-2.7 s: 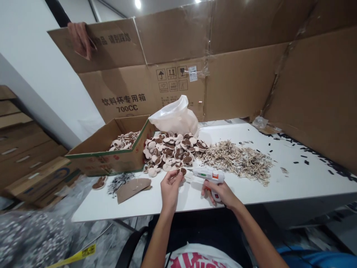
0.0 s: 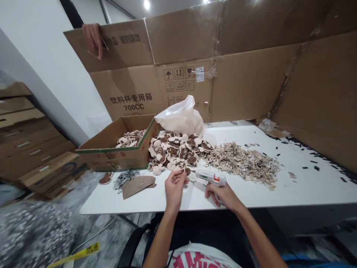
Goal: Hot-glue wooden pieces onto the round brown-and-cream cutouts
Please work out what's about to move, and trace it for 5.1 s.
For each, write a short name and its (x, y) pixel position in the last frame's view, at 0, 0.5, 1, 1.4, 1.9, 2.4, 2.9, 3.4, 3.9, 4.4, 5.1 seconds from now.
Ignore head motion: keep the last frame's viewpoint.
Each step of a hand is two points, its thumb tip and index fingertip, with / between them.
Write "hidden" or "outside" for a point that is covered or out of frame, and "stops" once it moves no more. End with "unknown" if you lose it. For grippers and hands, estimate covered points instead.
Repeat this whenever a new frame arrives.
white hot glue gun: (214, 178) (219, 177) (214, 180) (213, 179) (213, 180) (222, 177) (230, 171) (230, 169) (229, 169) (226, 169) (221, 171)
round brown-and-cream cutout: (187, 172) (188, 172) (187, 172) (186, 172) (186, 172) (189, 173) (202, 189) stops
left hand: (186, 172)/(183, 173) (188, 173)/(183, 172) (186, 173)/(182, 174) (186, 172)/(181, 175) (186, 172)/(181, 175) (188, 173)/(185, 174) (197, 182)/(198, 182) (196, 175)/(198, 177) (194, 177)/(195, 178) (199, 187)/(198, 186) (202, 190)/(203, 190)
right hand: (208, 187)/(208, 197) (211, 183)/(208, 188) (207, 185)/(207, 193) (206, 186)/(207, 193) (206, 187)/(207, 193) (213, 179)/(211, 183) (220, 172)/(217, 175) (220, 171)/(218, 174) (219, 170)/(217, 174) (217, 171)/(215, 174) (211, 173)/(211, 178)

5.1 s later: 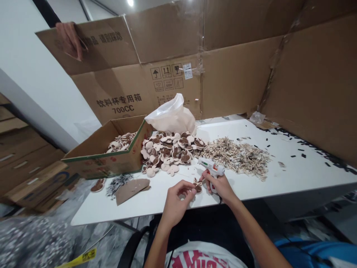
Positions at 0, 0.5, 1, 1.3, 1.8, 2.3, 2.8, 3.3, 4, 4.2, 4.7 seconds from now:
left hand: (196, 190)/(196, 189) (192, 185)/(191, 185) (194, 186)/(194, 186) (196, 187)/(195, 187) (195, 186)/(195, 185) (196, 186)/(197, 186) (191, 188)/(195, 187) (194, 191)/(198, 188) (193, 188)/(194, 183) (193, 185)/(193, 180) (197, 187)/(196, 186)

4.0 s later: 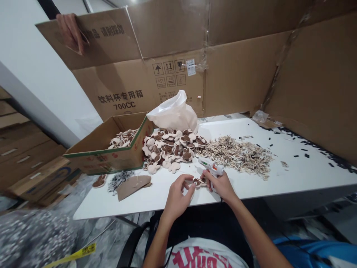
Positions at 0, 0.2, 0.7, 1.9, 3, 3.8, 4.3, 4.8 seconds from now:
left hand: (194, 186)/(195, 180) (195, 182)/(195, 178) (199, 184)/(197, 183) (194, 174)/(195, 187) (193, 175)/(194, 187) (195, 177)/(194, 188) (193, 176)/(193, 188) (193, 177)/(191, 188)
right hand: (203, 170)/(203, 178) (205, 169)/(204, 175) (207, 167)/(207, 171) (203, 172)/(205, 173) (202, 173)/(204, 176) stops

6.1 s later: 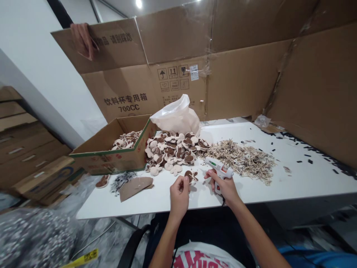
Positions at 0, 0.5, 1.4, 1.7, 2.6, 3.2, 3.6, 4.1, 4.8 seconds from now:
white hot glue gun: (221, 169) (222, 168) (222, 168) (225, 168) (238, 170) (238, 169) (232, 167) (229, 167) (227, 168)
round brown-and-cream cutout: (190, 176) (187, 174) (139, 155) (121, 148) hidden hidden hidden hidden hidden
small pale wooden piece: hidden hidden hidden hidden hidden (209, 156) (208, 168) (207, 170) hidden
right hand: (210, 170)/(208, 173) (211, 170)/(209, 173) (212, 169)/(209, 173) (215, 166)/(212, 172) (228, 165)/(222, 170) (227, 164)/(223, 168) (220, 165)/(217, 168) (215, 167)/(214, 170) (212, 168)/(212, 170)

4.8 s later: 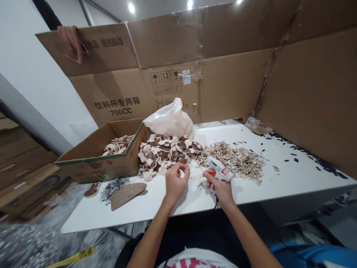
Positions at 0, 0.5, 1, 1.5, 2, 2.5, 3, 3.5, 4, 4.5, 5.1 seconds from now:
white hot glue gun: (220, 170) (219, 170) (210, 176) (204, 178) (204, 179) (204, 179) (204, 179) (203, 179) (209, 177) (215, 173) (220, 171)
round brown-and-cream cutout: hidden (170, 158) (183, 171) (181, 170) (181, 170) (182, 170) (181, 170) (180, 171) (180, 173) (197, 181) (201, 177)
left hand: (187, 168)/(187, 171) (173, 158)/(172, 159) (184, 173)/(182, 172) (183, 175)/(180, 175) (182, 176)/(180, 175) (182, 176)/(180, 176) (182, 176)/(180, 176) (180, 176)/(178, 176) (179, 175)/(178, 175) (194, 184)/(195, 181) (188, 185)/(194, 179)
right hand: (205, 172)/(206, 173) (204, 172)/(205, 174) (199, 177)/(199, 184) (196, 185)/(199, 194) (197, 187)/(201, 195) (197, 187)/(201, 196) (197, 187)/(200, 196) (197, 186)/(200, 195) (200, 179)/(196, 182) (202, 176)/(202, 180) (207, 170)/(208, 177)

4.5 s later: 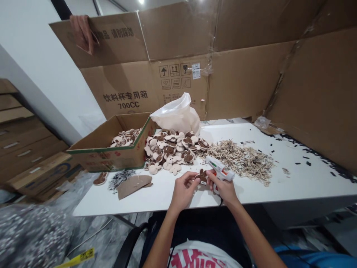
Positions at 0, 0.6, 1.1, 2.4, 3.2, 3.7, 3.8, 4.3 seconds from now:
left hand: (200, 179)/(200, 177) (192, 180)/(199, 175) (196, 180)/(196, 185) (200, 184)/(203, 184) (199, 180)/(200, 179) stops
right hand: (208, 172)/(208, 176) (213, 167)/(214, 173) (214, 167)/(214, 173) (215, 166)/(215, 172) (205, 172)/(206, 178) stops

